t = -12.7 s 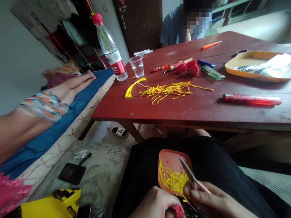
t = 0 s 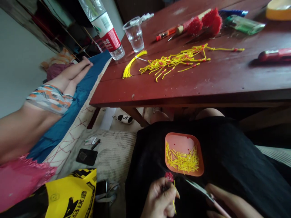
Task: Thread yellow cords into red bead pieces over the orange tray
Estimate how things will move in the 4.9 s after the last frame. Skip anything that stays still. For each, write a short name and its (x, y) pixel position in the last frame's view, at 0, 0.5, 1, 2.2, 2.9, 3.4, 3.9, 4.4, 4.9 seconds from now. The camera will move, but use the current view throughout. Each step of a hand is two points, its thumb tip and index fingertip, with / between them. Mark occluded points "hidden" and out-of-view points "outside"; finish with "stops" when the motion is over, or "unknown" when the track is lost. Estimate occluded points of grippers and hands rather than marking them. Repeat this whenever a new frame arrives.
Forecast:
red bead piece with yellow cord: (169, 177) (161, 150) (165, 152) (166, 157) (175, 168) (168, 158) (170, 158) (172, 158) (168, 171)
long red lighter: (276, 55) (276, 55) (276, 55) (276, 55) (276, 55) (276, 55) (276, 55) (276, 55) (194, 182)
left hand: (174, 189)/(174, 196) (167, 161)/(173, 167) (173, 160)/(178, 165) (179, 166)/(178, 169) (180, 167)/(180, 177) (175, 164)/(178, 172) unknown

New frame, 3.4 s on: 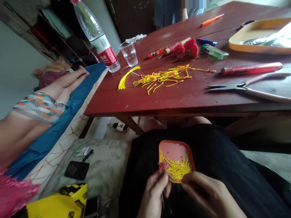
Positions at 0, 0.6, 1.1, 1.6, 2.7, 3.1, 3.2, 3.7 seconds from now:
red bead piece with yellow cord: (162, 168) (164, 168) (165, 168) (162, 181) (164, 185) stops
long red lighter: (251, 69) (251, 69) (251, 69) (186, 190) (187, 196) stops
right hand: (184, 185)/(182, 190) (188, 179)/(184, 184) unknown

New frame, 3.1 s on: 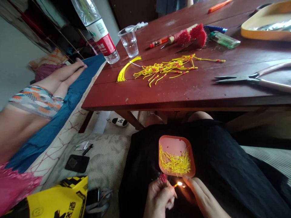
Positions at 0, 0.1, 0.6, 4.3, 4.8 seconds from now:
long red lighter: (187, 190) (187, 190) (186, 190) (186, 183) (182, 180)
right hand: (185, 176)/(185, 190) (185, 175)/(184, 189) (186, 174)/(186, 192) (185, 163)/(185, 187) (181, 194)/(175, 184)

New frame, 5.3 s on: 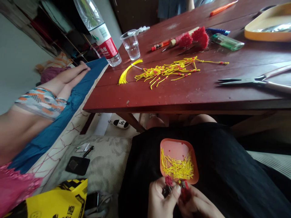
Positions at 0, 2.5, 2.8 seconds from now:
red bead piece with yellow cord: (169, 182) (163, 161) (165, 165)
left hand: (177, 186)/(177, 195) (171, 168)/(168, 172) (173, 169)/(173, 179)

